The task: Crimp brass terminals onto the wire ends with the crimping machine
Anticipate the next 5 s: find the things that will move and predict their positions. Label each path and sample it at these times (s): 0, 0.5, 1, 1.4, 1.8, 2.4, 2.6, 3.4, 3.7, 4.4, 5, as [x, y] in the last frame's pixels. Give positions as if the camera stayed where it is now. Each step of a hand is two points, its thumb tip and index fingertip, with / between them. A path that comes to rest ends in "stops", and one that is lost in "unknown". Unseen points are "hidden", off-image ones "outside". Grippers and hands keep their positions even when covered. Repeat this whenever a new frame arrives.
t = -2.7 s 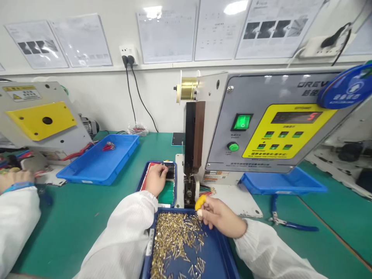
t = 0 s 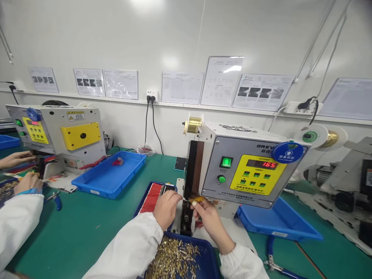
brass terminal: [189, 201] [189, 201] [191, 201] [190, 201] [191, 201] [190, 201] [190, 200] [190, 201] [190, 201] [190, 200] [209, 213]
bunch of short wires: [183, 198] [184, 199] [184, 199] [184, 199] [184, 199] [184, 199] [184, 199] [184, 199] [184, 199] [184, 198] [204, 214]
right hand: [193, 200]/[194, 207] [193, 200]/[194, 207] [193, 200]/[194, 207] [193, 199]/[195, 207] [193, 199]/[195, 206] [192, 200]/[194, 206] [193, 200]/[194, 206] [192, 200]/[193, 206] [191, 200]/[193, 206] [192, 200]/[194, 207] [213, 206]/[211, 208]

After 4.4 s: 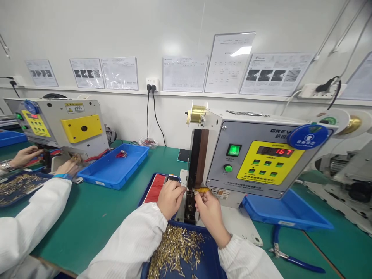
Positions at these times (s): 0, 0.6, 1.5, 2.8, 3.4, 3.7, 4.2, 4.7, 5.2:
brass terminal: [193, 191] [213, 202] hidden hidden hidden hidden hidden hidden hidden
bunch of short wires: [187, 188] [207, 204] hidden hidden hidden hidden hidden hidden hidden
brass terminal: hidden hidden hidden [186, 242] [186, 230] stops
left hand: [183, 190]/[187, 190] [183, 191]/[186, 190] [184, 193]/[188, 191] [168, 177]/[171, 178] [156, 181]/[158, 185] [156, 183]/[159, 184] [157, 181]/[158, 185] [166, 186]/[169, 187] [172, 192]/[173, 196]
right hand: [195, 190]/[197, 197] [217, 196]/[215, 198] [187, 222]/[193, 240] [191, 239]/[195, 245] [189, 228]/[191, 235] [188, 229]/[192, 236] [195, 229]/[192, 237] [190, 228]/[191, 235] [193, 229]/[190, 233]

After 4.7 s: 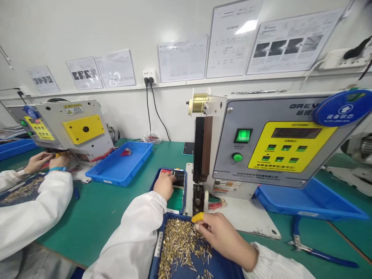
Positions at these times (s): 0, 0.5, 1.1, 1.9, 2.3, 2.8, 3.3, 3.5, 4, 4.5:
brass terminal: [194, 224] [196, 225] [196, 225] [195, 218] [200, 193] [201, 182] stops
bunch of short wires: [174, 174] [174, 176] [172, 174] [173, 173] [173, 172] [183, 176] [188, 178] [190, 179] stops
left hand: [171, 180]/[175, 181] [178, 186]/[179, 190] [176, 186]/[178, 190] [175, 180]/[177, 184] [176, 178]/[177, 184] [182, 178]/[184, 182] [185, 180]/[189, 181] stops
right hand: [199, 223]/[199, 230] [202, 224]/[199, 228] [204, 224]/[199, 228] [201, 219]/[195, 220] [200, 193]/[202, 194] [202, 182]/[204, 187] [202, 181]/[205, 187] [202, 181]/[205, 186] [202, 180]/[205, 186] [203, 183]/[205, 190]

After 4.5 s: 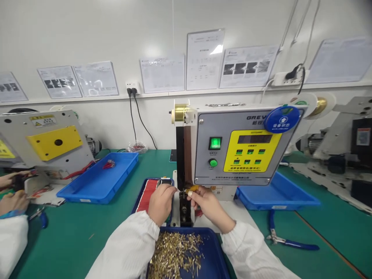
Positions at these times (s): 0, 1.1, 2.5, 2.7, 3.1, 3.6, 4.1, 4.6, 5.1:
brass terminal: [186, 191] [186, 193] [185, 192] [185, 192] [185, 192] [186, 191] [185, 191] [209, 203] [210, 205]
bunch of short wires: [178, 190] [180, 191] [179, 191] [179, 191] [179, 191] [179, 191] [180, 191] [202, 202] [203, 204]
right hand: [188, 191]/[191, 197] [189, 191]/[191, 197] [187, 190]/[191, 196] [187, 190]/[191, 196] [188, 190]/[191, 196] [189, 192]/[190, 197] [189, 190]/[190, 197] [213, 201]/[212, 202] [213, 199]/[213, 201]

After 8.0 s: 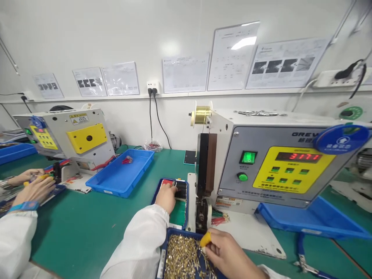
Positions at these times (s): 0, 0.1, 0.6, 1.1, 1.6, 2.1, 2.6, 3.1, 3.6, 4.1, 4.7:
brass terminal: [201, 248] [202, 247] [207, 240] [203, 236] [199, 233] [204, 202] stops
bunch of short wires: [174, 184] [176, 187] [176, 187] [175, 187] [174, 187] [175, 187] [176, 186] [178, 184] [187, 189] [191, 192] [191, 193]
left hand: [172, 191]/[177, 192] [175, 196]/[180, 198] [176, 202]/[180, 205] unknown
right hand: [207, 246]/[207, 253] [208, 244]/[208, 252] [212, 239]/[209, 245] [209, 239]/[206, 239] [208, 234]/[202, 234] [206, 201]/[208, 205] [207, 199]/[209, 204] stops

